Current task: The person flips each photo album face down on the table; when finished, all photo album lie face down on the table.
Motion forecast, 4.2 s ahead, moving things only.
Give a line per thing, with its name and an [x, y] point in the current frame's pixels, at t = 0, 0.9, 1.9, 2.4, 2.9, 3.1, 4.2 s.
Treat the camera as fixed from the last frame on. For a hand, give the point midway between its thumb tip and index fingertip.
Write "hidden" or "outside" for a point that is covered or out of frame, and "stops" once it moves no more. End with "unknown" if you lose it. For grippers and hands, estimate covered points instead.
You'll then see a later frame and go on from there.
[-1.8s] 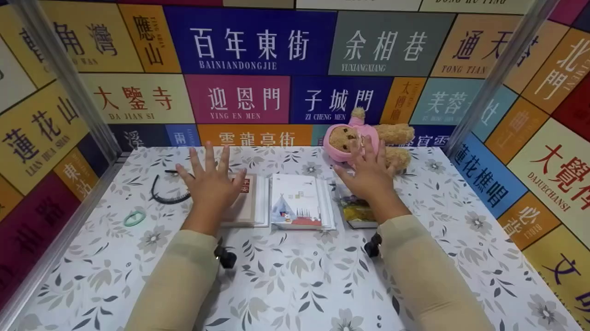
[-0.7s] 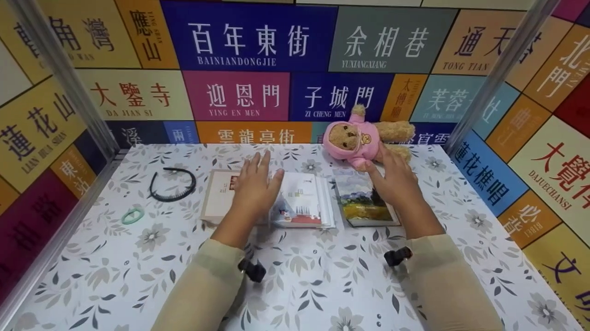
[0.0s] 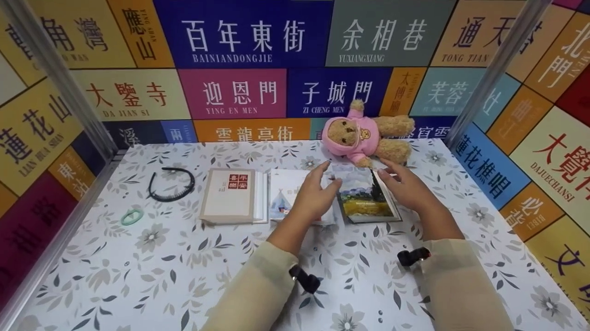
green landscape-painting photo album: [364, 193] [361, 191] [360, 191] [354, 187] [354, 187] [357, 187] [364, 189]
left hand: [339, 165] [352, 193] [352, 179] [352, 173] [354, 172] [355, 174] [365, 196]
right hand: [384, 161] [381, 190] [370, 183] [359, 168] [367, 162] [369, 164] [384, 165]

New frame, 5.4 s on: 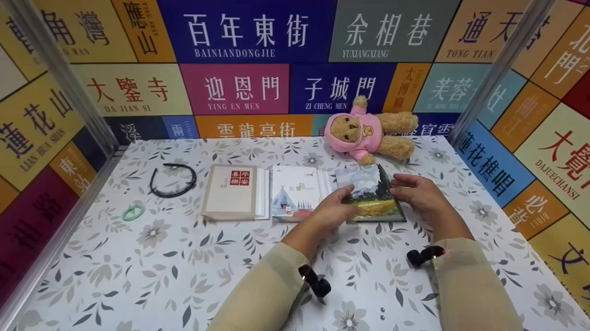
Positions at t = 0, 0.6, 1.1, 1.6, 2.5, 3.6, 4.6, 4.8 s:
left hand: [364, 193] [335, 162] [296, 156] [281, 160] [281, 179] [283, 158] [299, 158] [298, 161]
right hand: [396, 177] [364, 160] [332, 157] [323, 163] [314, 185] [303, 178] [307, 159] [309, 163]

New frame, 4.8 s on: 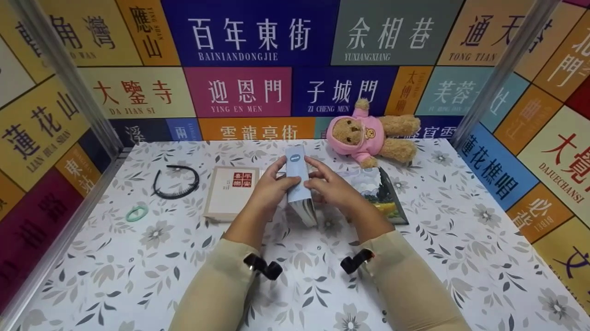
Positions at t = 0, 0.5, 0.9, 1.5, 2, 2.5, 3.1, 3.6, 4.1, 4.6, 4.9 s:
left hand: [299, 163] [300, 163] [305, 163] [304, 174] [306, 184] [305, 191] [304, 193] [295, 173] [249, 155] [220, 162] [220, 172]
right hand: [311, 165] [314, 165] [317, 162] [323, 162] [330, 168] [333, 175] [331, 175] [320, 166] [284, 161] [258, 172] [256, 179]

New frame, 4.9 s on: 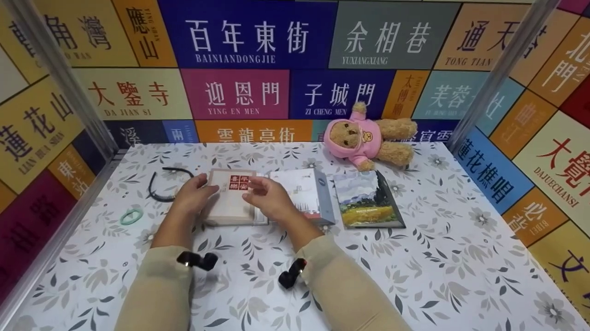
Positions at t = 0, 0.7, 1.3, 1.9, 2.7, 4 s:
left hand: [217, 175] [213, 176] [226, 155] [236, 154] [236, 164] [230, 187]
right hand: [253, 182] [245, 192] [239, 177] [237, 171] [243, 176] [266, 182]

